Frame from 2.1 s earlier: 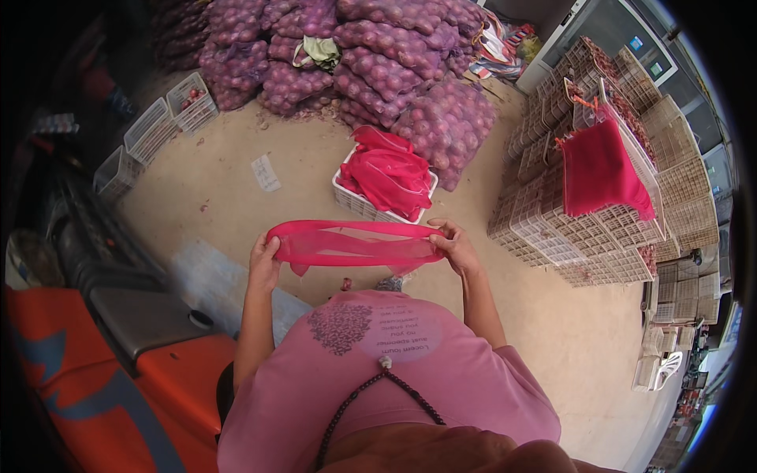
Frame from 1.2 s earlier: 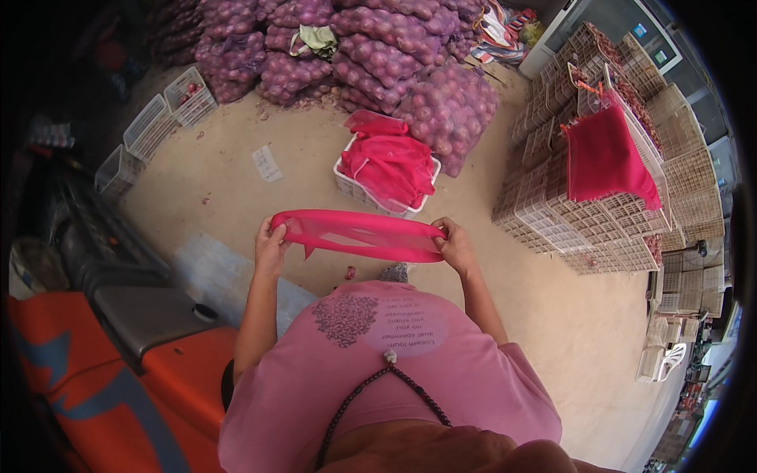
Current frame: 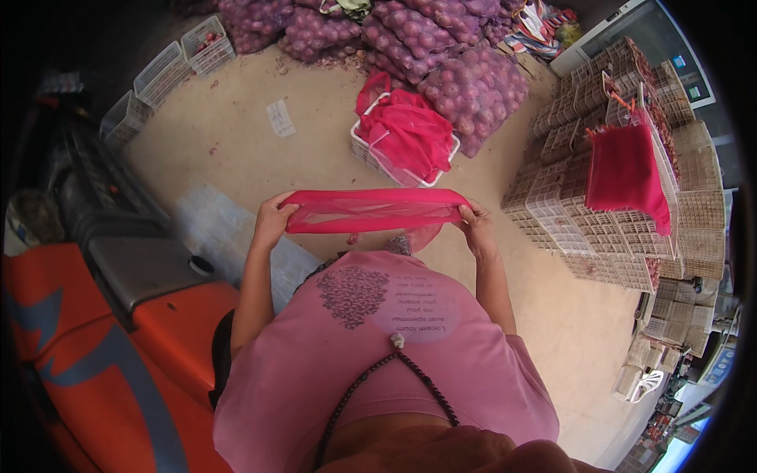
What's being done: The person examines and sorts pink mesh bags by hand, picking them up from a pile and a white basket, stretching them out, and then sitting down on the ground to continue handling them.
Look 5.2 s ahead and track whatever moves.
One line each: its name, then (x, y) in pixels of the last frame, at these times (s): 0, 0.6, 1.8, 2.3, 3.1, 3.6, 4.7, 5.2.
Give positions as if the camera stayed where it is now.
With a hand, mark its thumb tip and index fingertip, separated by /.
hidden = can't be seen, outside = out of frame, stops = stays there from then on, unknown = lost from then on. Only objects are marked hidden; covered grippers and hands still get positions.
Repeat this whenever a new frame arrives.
pink mesh bag: (376, 210) (368, 214) (376, 207) (367, 208) (366, 205) (380, 206) (388, 140) (418, 131)
left hand: (297, 204)/(300, 193) (279, 183)/(290, 180) (258, 184)/(281, 191) (291, 186)/(294, 173) (283, 182)/(286, 175) (278, 170)/(301, 167) (326, 93)/(346, 94) (339, 187)/(345, 189)
right hand: (460, 203)/(454, 202) (464, 204)/(452, 208) (479, 196)/(471, 191) (454, 204)/(453, 204) (446, 204)/(447, 199) (468, 204)/(458, 202) (447, 175)/(448, 154) (465, 178)/(467, 172)

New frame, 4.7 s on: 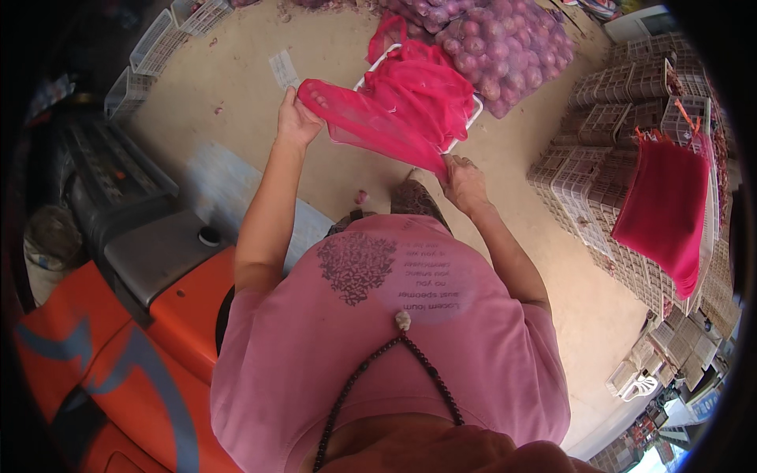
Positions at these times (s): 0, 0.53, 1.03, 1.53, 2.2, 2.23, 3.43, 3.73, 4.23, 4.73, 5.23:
pink mesh bag: (376, 125) (423, 104) hidden hidden hidden hidden hidden hidden hidden hidden hidden
pink mesh bag with orange drawstring: hidden hidden hidden (673, 209) (660, 208) (655, 204) (318, 264) (327, 259) (362, 244) (375, 245) (394, 260)
left hand: (289, 87)/(312, 86) (323, 177)/(331, 177) (356, 161)/(361, 161) (351, 194)/(355, 194) (366, 201)/(372, 200) (368, 201)/(375, 199) (388, 230)/(387, 215) (396, 244)/(397, 222) (298, 238)/(296, 237) (326, 219)/(323, 213) (307, 162)/(311, 156)
right hand: (438, 181)/(445, 153) (473, 167)/(478, 158) (530, 201)/(535, 196) (638, 206)/(644, 202) (627, 194)/(625, 194) (621, 191)/(620, 190) (395, 219)/(388, 212) (403, 201)/(396, 196) (422, 198)/(414, 195) (399, 217)/(396, 211) (441, 290)/(441, 283)

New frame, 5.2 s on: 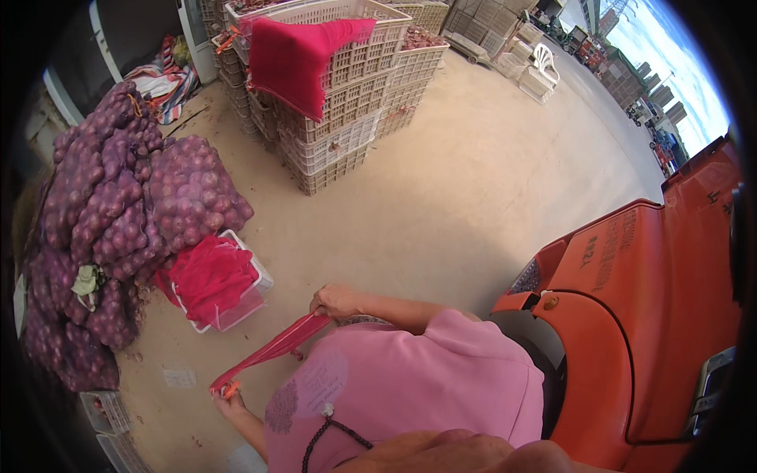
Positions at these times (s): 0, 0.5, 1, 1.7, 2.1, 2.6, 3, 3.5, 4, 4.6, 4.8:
pink mesh bag with orange drawstring: (272, 350) (318, 301) (270, 356) (285, 304) (285, 304) (257, 362) (258, 356) (261, 382) (272, 354) (272, 346) (285, 331)
left hand: (214, 387)/(212, 382) (253, 355)/(248, 343) (193, 392)/(195, 382) (209, 352)/(210, 346) (221, 359)/(218, 349) (210, 414)/(205, 404) (253, 406)/(253, 395) (240, 422)/(234, 419) (233, 410)/(235, 389) (232, 384)/(227, 374) (245, 379)/(254, 369)
right hand: (318, 313)/(314, 311) (348, 232)/(340, 233) (308, 291)/(305, 302) (326, 247)/(316, 249) (316, 252)/(313, 253) (290, 279)/(295, 285) (254, 248)/(247, 248) (266, 298)/(273, 302) (285, 247)/(281, 252) (303, 259)/(298, 258) (301, 232)/(296, 228)

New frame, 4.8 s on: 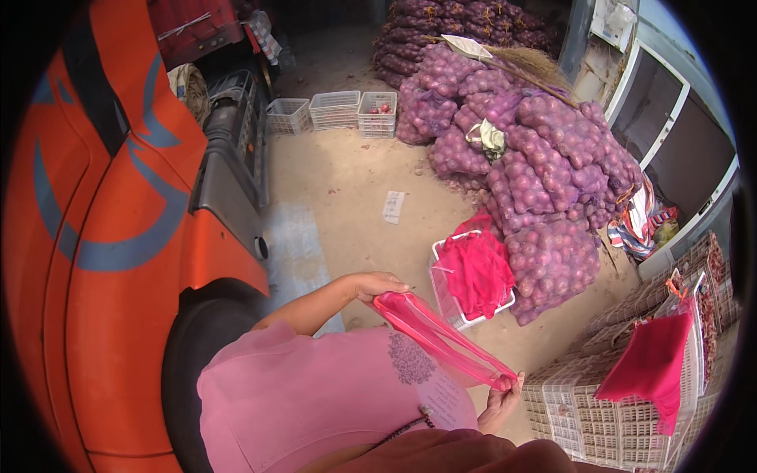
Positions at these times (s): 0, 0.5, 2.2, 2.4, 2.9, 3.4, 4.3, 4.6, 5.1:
pink mesh bag with orange drawstring: (441, 339) (412, 309) (420, 314) (450, 334) (426, 324) (408, 324) (435, 339) (430, 339) (411, 328)
left hand: (407, 283)/(411, 295) (384, 267)/(387, 258) (384, 265)/(389, 263) (394, 306)/(395, 303) (382, 265)/(392, 267) (373, 258)/(379, 267) (385, 275)/(390, 276) (384, 278)/(392, 291) (374, 262)/(377, 261)
right hand: (512, 375)/(516, 371) (458, 357)/(460, 356) (478, 358)/(476, 356) (514, 358)/(514, 347) (497, 363)/(490, 364) (462, 372)/(460, 372) (507, 374)/(497, 362) (505, 366)/(508, 361) (466, 373)/(463, 377)

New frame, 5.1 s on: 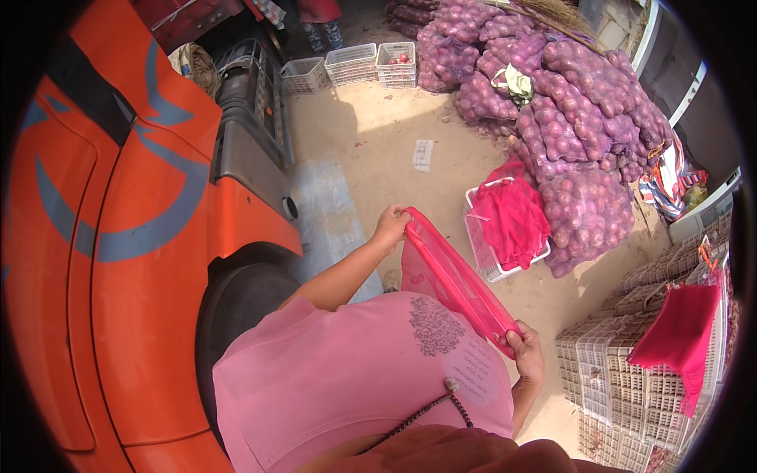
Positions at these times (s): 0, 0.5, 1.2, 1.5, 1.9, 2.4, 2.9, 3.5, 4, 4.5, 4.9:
pink mesh bag with orange drawstring: (452, 280) (484, 290) (484, 289) (480, 278) (464, 276) (471, 278) (483, 295) (468, 276) (468, 274) (481, 300) (474, 281)
left hand: (409, 212)/(413, 210) (423, 229)/(421, 240) (434, 247)/(436, 250) (431, 212)/(435, 215) (424, 215)/(427, 213) (424, 202)/(427, 202) (440, 238)/(435, 248) (422, 219)/(429, 217) (420, 205)/(423, 206) (439, 249)/(436, 260) (427, 221)/(428, 216)
right hand: (508, 329)/(505, 333) (564, 318)/(562, 305) (554, 327)/(557, 320) (548, 329)/(546, 317) (522, 332)/(525, 325) (529, 336)/(520, 327) (549, 328)/(554, 319) (521, 324)/(526, 318) (520, 323)/(526, 311) (554, 326)/(553, 317) (524, 328)/(533, 317)

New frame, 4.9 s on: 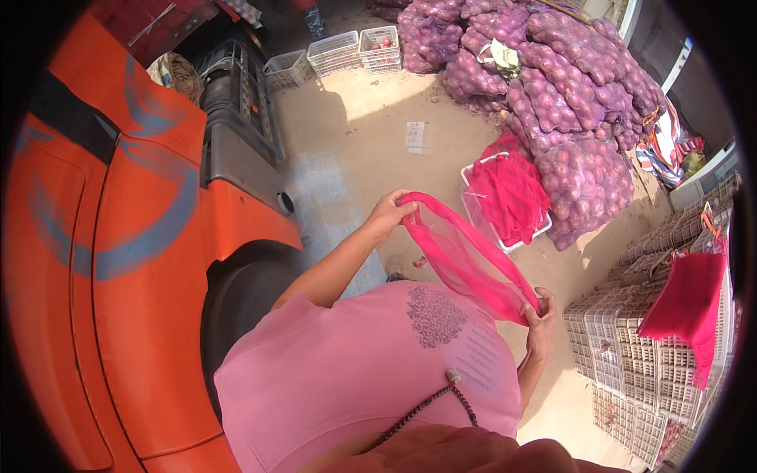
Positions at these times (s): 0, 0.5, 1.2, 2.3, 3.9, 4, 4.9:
pink mesh bag with orange drawstring: (471, 260) (490, 295) (493, 292) (501, 321) (549, 389) (550, 390) (558, 469)
left hand: (416, 203)/(418, 199) (413, 257)/(418, 260) (493, 202)/(501, 198) (516, 229)/(523, 239) (587, 294)/(589, 318) (586, 297)/(588, 315) (593, 415)/(585, 420)
right hand: (527, 303)/(536, 291) (554, 317)/(557, 311) (509, 356)/(495, 352) (502, 382)/(496, 379) (537, 438)/(528, 435) (540, 441)/(531, 437) outside

